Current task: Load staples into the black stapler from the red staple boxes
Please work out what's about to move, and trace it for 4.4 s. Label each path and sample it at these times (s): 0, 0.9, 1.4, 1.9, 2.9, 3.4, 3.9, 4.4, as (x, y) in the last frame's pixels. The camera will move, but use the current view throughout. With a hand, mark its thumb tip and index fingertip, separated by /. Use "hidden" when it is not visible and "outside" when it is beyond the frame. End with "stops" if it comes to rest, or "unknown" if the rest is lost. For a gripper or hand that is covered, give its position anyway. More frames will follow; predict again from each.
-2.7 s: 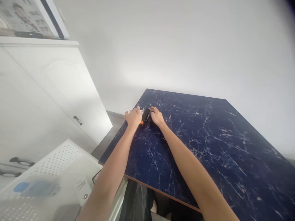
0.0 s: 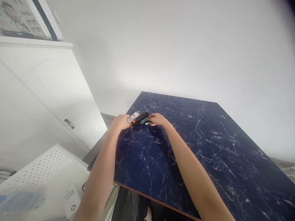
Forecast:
black stapler with orange end: (140, 118) (140, 118) (140, 118) (140, 118) (140, 118) (140, 118) (140, 118) (146, 119)
red and white staple box: (153, 124) (143, 130) (143, 130) (143, 130) (143, 130) (143, 130) (143, 130) (146, 130)
left hand: (130, 125)/(131, 121) (137, 113)/(136, 111) (138, 114)/(137, 114) (140, 117)/(137, 114) (144, 118)/(140, 113) (190, 141)/(185, 127) (189, 153)/(190, 143) (141, 115)/(142, 116)
right hand: (150, 121)/(148, 119) (159, 133)/(156, 132) (160, 136)/(159, 134) (162, 139)/(158, 135) (159, 133)/(158, 129) (195, 140)/(202, 125) (186, 149)/(182, 139) (188, 147)/(185, 136)

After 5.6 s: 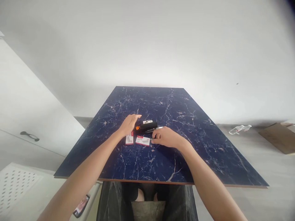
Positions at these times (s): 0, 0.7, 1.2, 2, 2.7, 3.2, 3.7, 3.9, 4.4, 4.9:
black stapler with orange end: (147, 127) (146, 126) (146, 125) (146, 127) (146, 127) (147, 127) (150, 130) (152, 132) stops
silver strip of staples: hidden (163, 121) (160, 125) (158, 129) (160, 129) (159, 127) (156, 125) (154, 123) (162, 127) (160, 129)
left hand: (136, 116)/(141, 116) (144, 132)/(146, 125) (143, 129)/(144, 122) (90, 94)/(96, 97) (122, 101)/(124, 100) (140, 121)/(142, 120) (154, 130)/(158, 128) (153, 126)/(154, 123) (141, 118)/(142, 114) (139, 119)/(141, 116)
right hand: (153, 141)/(154, 141) (166, 120)/(162, 121) (161, 126)/(158, 125) (161, 131)/(159, 131) (161, 131)/(160, 131) (163, 127)/(161, 127) (158, 126)/(157, 126) (158, 126)/(155, 122) (162, 129)/(161, 127) (161, 132)/(161, 130)

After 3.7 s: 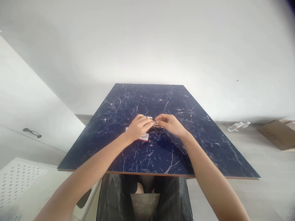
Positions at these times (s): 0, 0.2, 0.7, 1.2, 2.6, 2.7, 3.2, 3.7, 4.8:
black stapler with orange end: (147, 124) (149, 125) (149, 125) (149, 125) (159, 126) stops
red and white staple box: (144, 137) (144, 137) (144, 137) (144, 137) (141, 135) (144, 129) (150, 132) stops
red and white staple box: (127, 130) (127, 130) (127, 130) (127, 130) hidden hidden hidden (146, 126) hidden
silver strip of staples: (154, 121) (153, 119) (161, 123) (159, 125) hidden hidden hidden hidden hidden
left hand: (153, 125)/(156, 124) (151, 122)/(152, 118) (140, 114)/(141, 110) (138, 115)/(140, 113) (143, 139)/(145, 131) (147, 134)/(147, 126) (148, 139)/(153, 123) (144, 134)/(147, 121) (145, 122)/(147, 120)
right hand: (156, 122)/(155, 122) (156, 122)/(153, 118) (161, 125)/(160, 123) (160, 128)/(159, 125) (165, 122)/(161, 121) (164, 123)/(160, 124) (160, 125)/(158, 124) stops

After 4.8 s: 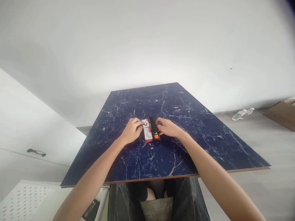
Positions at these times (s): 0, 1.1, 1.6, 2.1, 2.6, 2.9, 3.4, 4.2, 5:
black stapler with orange end: (154, 129) (199, 109) (200, 110) (201, 110) (201, 110) (201, 110) (201, 107) (110, 116) (118, 113)
red and white staple box: (148, 135) (192, 115) (192, 112) (194, 117) (194, 117) (194, 117) (195, 117) hidden hidden
white and red staple box with dark print: (145, 123) (189, 108) (190, 107) (189, 109) (189, 109) (189, 109) (190, 109) hidden hidden
left hand: (142, 125)/(145, 123) (194, 123)/(190, 102) (164, 114)/(161, 114) (148, 128)/(150, 125) (149, 130)/(153, 123) (150, 130)/(152, 123) (137, 122)/(139, 123) (107, 114)/(112, 116) (113, 120)/(115, 114)
right hand: (158, 127)/(156, 126) (199, 115)/(199, 113) (188, 109)/(188, 103) (151, 126)/(145, 125) (151, 127)/(143, 121) (151, 126)/(144, 124) (197, 107)/(209, 104) (113, 110)/(115, 114) (121, 104)/(120, 106)

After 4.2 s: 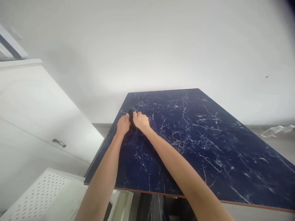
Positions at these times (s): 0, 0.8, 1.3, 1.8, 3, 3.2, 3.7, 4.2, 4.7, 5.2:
black stapler with orange end: (131, 118) (138, 115) (140, 115) (138, 117) stops
left hand: (128, 115)/(131, 118) (133, 121)/(136, 116) (137, 120)/(137, 113) (138, 118)/(135, 112) (173, 132)/(170, 120) (186, 145)/(180, 132) (184, 150)/(183, 131) (184, 146)/(180, 125) (183, 146)/(180, 125) (181, 146)/(179, 125)
right hand: (134, 111)/(134, 116) (140, 106)/(139, 108) unknown

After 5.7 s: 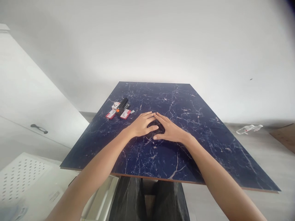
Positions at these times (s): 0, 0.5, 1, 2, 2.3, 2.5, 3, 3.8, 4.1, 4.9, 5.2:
black stapler with orange end: (122, 106) (122, 106) (122, 106) (123, 106) (127, 107) (145, 116) (152, 120) (150, 119) (152, 119) (153, 122) (153, 122)
red and white staple box: (125, 114) (125, 114) (125, 114) (125, 114) (129, 117) (143, 127) (147, 132) stops
white and red staple box with dark print: (116, 106) (116, 106) (116, 106) (116, 105) (133, 109) (146, 112) (151, 114) stops
silver strip of staples: (133, 112) (133, 112) (133, 112) (133, 112) (143, 118) (150, 123) (153, 127) (153, 128) (166, 119) (174, 114) (168, 119)
left hand: (158, 128)/(160, 118) (161, 133)/(162, 124) (161, 133)/(162, 124) (120, 103)/(115, 101) (129, 111)/(129, 109) (146, 122)/(147, 114) (150, 124)/(149, 109) (150, 122)/(148, 118) (150, 122)/(149, 117) (145, 113)/(147, 113) (148, 114)/(149, 114)
right hand: (154, 138)/(155, 113) (153, 141)/(152, 117) (153, 140)/(153, 118) (155, 131)/(154, 122) (156, 128)/(154, 121) (159, 124)/(158, 115) (158, 123)/(159, 123) (156, 129)/(155, 130) (169, 118)/(168, 123) (173, 114)/(174, 113) (168, 120)/(169, 119)

